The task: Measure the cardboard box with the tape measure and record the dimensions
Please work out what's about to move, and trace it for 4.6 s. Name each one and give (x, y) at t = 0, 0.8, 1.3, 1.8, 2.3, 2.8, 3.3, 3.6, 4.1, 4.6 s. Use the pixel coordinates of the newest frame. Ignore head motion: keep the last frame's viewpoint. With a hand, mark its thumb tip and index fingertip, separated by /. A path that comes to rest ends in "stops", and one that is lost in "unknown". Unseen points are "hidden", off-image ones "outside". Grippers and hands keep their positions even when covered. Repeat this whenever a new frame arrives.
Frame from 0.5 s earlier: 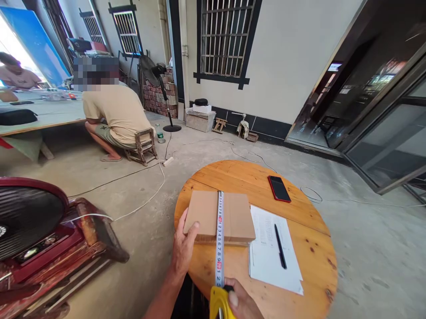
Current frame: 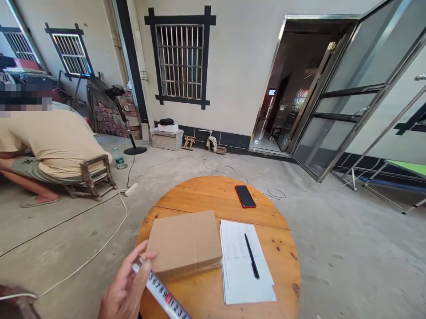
brown cardboard box: (184, 244) (184, 244) (184, 244) (178, 240) (171, 232) stops
yellow tape measure: hidden (210, 290) (182, 233) (178, 222) stops
black pen: (252, 256) (252, 256) (252, 256) (252, 256) (252, 256) (260, 252) (309, 267) (295, 283) (281, 265) (277, 267)
left hand: (146, 263)/(143, 246) (178, 301)/(185, 277) (147, 294)/(141, 272) (155, 264)/(134, 250) (173, 306)/(175, 286) (225, 303)/(233, 292) (234, 294)/(241, 286) (230, 295)/(237, 287) (229, 296)/(234, 284) (230, 295)/(234, 284)

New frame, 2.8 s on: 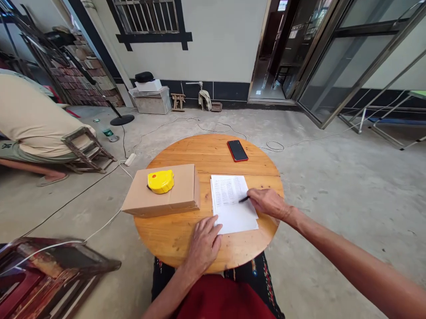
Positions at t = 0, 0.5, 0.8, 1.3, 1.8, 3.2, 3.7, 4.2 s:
black pen: (248, 197) (291, 205) (276, 217) (266, 205) (262, 206) (230, 208) stops
left hand: (215, 234)/(223, 227) (221, 229)/(228, 222) (219, 229)/(226, 223) (219, 229)/(223, 221) (219, 229)/(223, 222) (217, 226)/(221, 214) stops
right hand: (255, 198)/(250, 200) (293, 198)/(279, 201) (270, 210)/(266, 215) (260, 200)/(257, 196) (255, 203)/(253, 200) (219, 204)/(218, 208) stops

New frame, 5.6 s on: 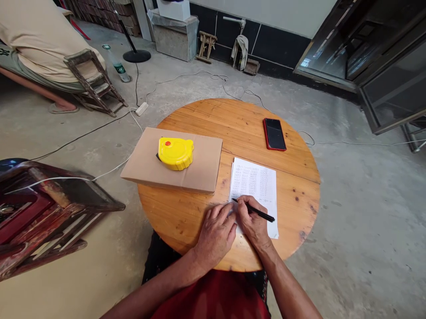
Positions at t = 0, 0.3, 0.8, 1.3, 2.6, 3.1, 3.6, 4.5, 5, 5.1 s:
right hand: (240, 200)/(237, 204) (242, 201)/(239, 205) (245, 200)/(241, 203) (244, 200)/(240, 203) (242, 200)/(239, 204) (243, 201)/(239, 205) (244, 201)/(240, 205) (245, 201)/(241, 204) (247, 201)/(243, 205) (249, 201)/(245, 205)

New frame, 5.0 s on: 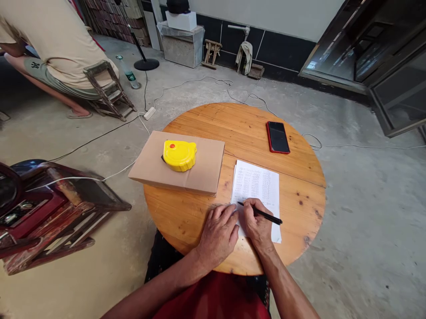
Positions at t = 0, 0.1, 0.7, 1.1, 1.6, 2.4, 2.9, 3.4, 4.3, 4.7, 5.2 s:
black pen: (260, 213) (263, 212) (261, 211) (260, 211) (261, 211) (261, 211) (268, 220) (275, 229) (271, 227) (257, 200) (274, 189)
left hand: (235, 225)/(241, 212) (235, 225)/(241, 213) (235, 226)/(241, 213) (235, 225)/(241, 213) (235, 225)/(242, 213) (239, 231)/(241, 216) (240, 234)/(234, 220) (240, 239)/(237, 220) (236, 233)/(239, 215) stops
right hand: (247, 203)/(244, 207) (250, 203)/(246, 207) (248, 202)/(244, 205) (248, 202)/(244, 206) (247, 203)/(244, 206) (247, 200)/(248, 195) unknown

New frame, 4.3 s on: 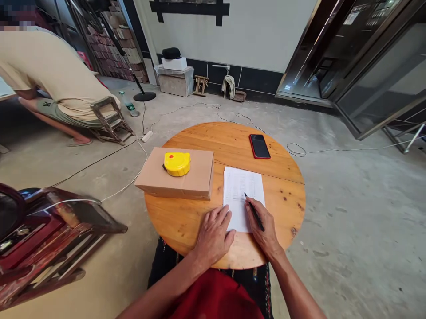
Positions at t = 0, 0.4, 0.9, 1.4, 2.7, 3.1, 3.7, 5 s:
brown cardboard box: (176, 174) (176, 174) (176, 174) (176, 174) (184, 176) (186, 177) (200, 190) (190, 191)
yellow tape measure: (177, 163) (177, 163) (177, 163) (177, 163) (176, 161) (202, 173) (248, 195) hidden
black pen: (254, 212) (241, 194) (250, 191) stops
left hand: (231, 230)/(232, 213) (231, 230)/(232, 213) (230, 228)/(234, 213) (243, 222)/(247, 208) (147, 173)/(148, 165) (146, 185)/(147, 173) (166, 211)/(160, 200) (130, 243)/(131, 249)
right hand: (249, 210)/(246, 199) (253, 196)/(240, 187) (270, 226)/(268, 215) (274, 225)/(272, 214) (168, 169)/(176, 151) unknown

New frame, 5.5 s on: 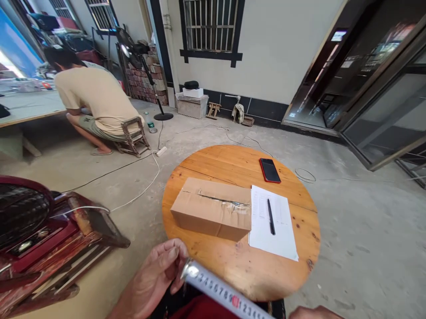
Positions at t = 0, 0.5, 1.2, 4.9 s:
brown cardboard box: (212, 208) (212, 208) (212, 208) (214, 185)
yellow tape measure: hidden (317, 228) (274, 196) hidden
left hand: (178, 248)/(183, 261) (207, 225)/(212, 210) (208, 221)/(211, 213) (207, 173)/(211, 164)

